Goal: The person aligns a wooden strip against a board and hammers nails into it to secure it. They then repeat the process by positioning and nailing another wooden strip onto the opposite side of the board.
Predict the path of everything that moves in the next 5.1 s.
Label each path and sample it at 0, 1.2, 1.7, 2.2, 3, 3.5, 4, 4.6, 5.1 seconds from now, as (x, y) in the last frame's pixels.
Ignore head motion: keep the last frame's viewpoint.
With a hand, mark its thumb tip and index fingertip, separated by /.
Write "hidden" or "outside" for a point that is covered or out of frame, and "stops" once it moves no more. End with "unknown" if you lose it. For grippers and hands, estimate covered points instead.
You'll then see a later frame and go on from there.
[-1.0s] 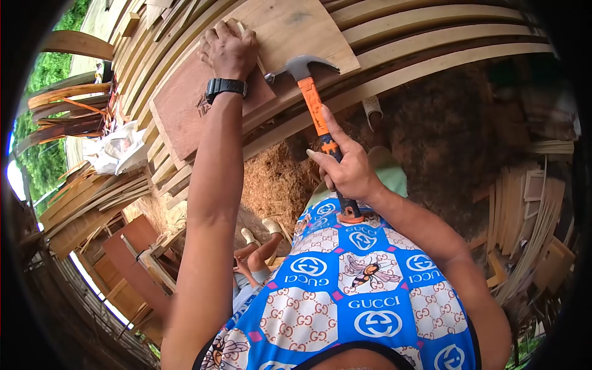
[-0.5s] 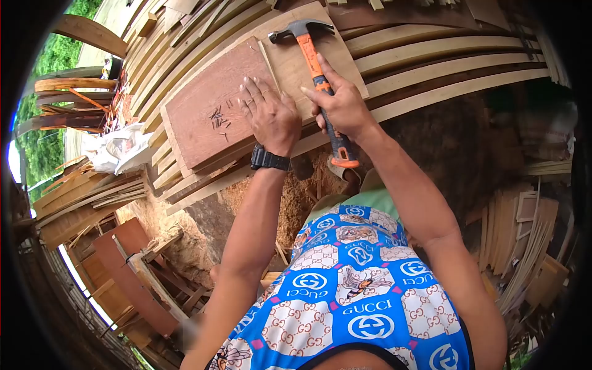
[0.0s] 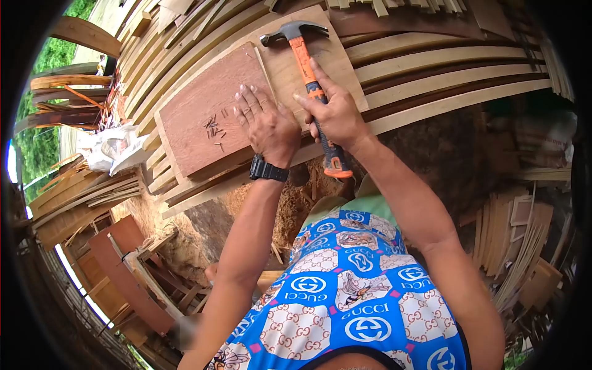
claw hammer with orange and black handle: (312, 85) (304, 85) (302, 87) (335, 87) (356, 73) (301, 33) (270, 24) (289, 46) (296, 50)
thin wooden strip: (267, 79) (268, 75) (267, 75) (276, 108) hidden hidden hidden hidden hidden
left hand: (281, 105)/(254, 86) (288, 103)/(254, 86) (286, 103)/(252, 85) (259, 62)/(222, 55) (281, 119)/(242, 107) (268, 65)/(222, 66) (275, 66)/(221, 66) (271, 67)/(221, 67) (216, 121)/(214, 115)
right hand: (296, 103)/(308, 65) (292, 97)/(304, 63) (288, 99)/(302, 63) (325, 104)/(334, 66) (355, 80)/(341, 85) (315, 58)/(273, 14) (300, 52)/(244, 17) (322, 61)/(274, 36) (319, 69)/(282, 37)

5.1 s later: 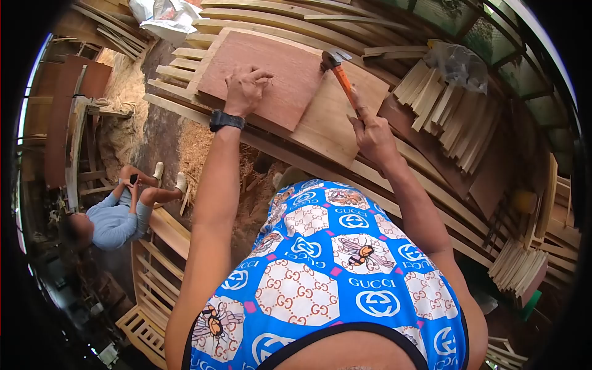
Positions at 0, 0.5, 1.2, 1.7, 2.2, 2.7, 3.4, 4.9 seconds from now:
claw hammer with orange and black handle: (354, 100) (356, 107) (363, 135) (348, 140) (337, 139) (337, 137) (330, 138) (378, 155)
left hand: (268, 82)/(270, 77) (275, 79)/(274, 76) (290, 104)/(291, 104) (296, 110)/(296, 106) (297, 113)/(294, 108) (295, 112)/(293, 107) (266, 71)/(247, 57) (273, 68)/(269, 64)
right hand: (353, 120)/(356, 87) (351, 120)/(355, 89) (360, 154)/(366, 117) (354, 161)/(350, 123) (347, 165)/(337, 130) (349, 164)/(336, 131) (342, 164)/(328, 129) (373, 175)/(382, 142)

